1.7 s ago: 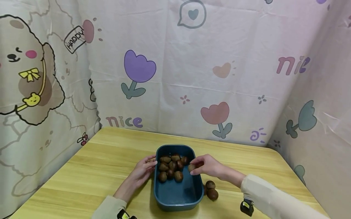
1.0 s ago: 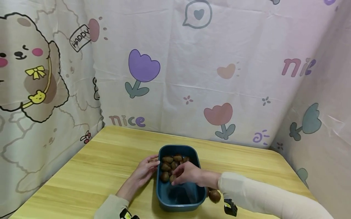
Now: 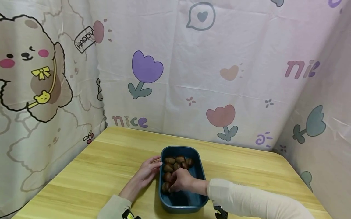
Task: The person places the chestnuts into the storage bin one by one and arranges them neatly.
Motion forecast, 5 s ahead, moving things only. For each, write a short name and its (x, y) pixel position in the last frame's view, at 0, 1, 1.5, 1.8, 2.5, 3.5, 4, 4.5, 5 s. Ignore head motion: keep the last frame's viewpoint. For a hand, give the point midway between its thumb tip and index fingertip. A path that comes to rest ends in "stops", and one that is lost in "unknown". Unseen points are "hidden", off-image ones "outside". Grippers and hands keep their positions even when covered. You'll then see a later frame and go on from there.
dark brown chestnut: (216, 188) (216, 188) (216, 188) (216, 188) (216, 187) (214, 178) (209, 174) (198, 174) (183, 182)
right hand: (166, 192) (185, 170) (209, 180) (212, 187) (212, 188) (210, 178) (205, 175) (192, 176) (178, 184)

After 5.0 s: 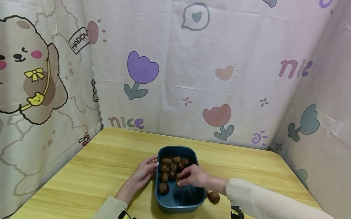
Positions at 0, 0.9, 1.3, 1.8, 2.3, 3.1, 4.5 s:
dark brown chestnut: (179, 181) (172, 184) stops
large reddish-brown chestnut: (214, 197) (214, 197) (214, 197) (214, 197) (214, 197) (215, 197) (214, 182)
right hand: (174, 183) (169, 187) (171, 184) (183, 178) (204, 184) (212, 202) (210, 185)

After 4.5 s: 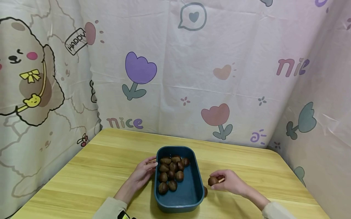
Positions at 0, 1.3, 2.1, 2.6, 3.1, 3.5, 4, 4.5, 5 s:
large reddish-brown chestnut: (213, 181) (184, 180) (180, 185) (182, 190) stops
right hand: (208, 184) (178, 185) (176, 188) (180, 171) (194, 169) (198, 178) (199, 192) (199, 197) (202, 196)

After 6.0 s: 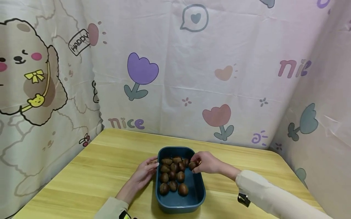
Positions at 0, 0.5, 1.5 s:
brown chestnut: (192, 165) (173, 179) (165, 194)
right hand: (188, 170) (169, 183) (160, 196)

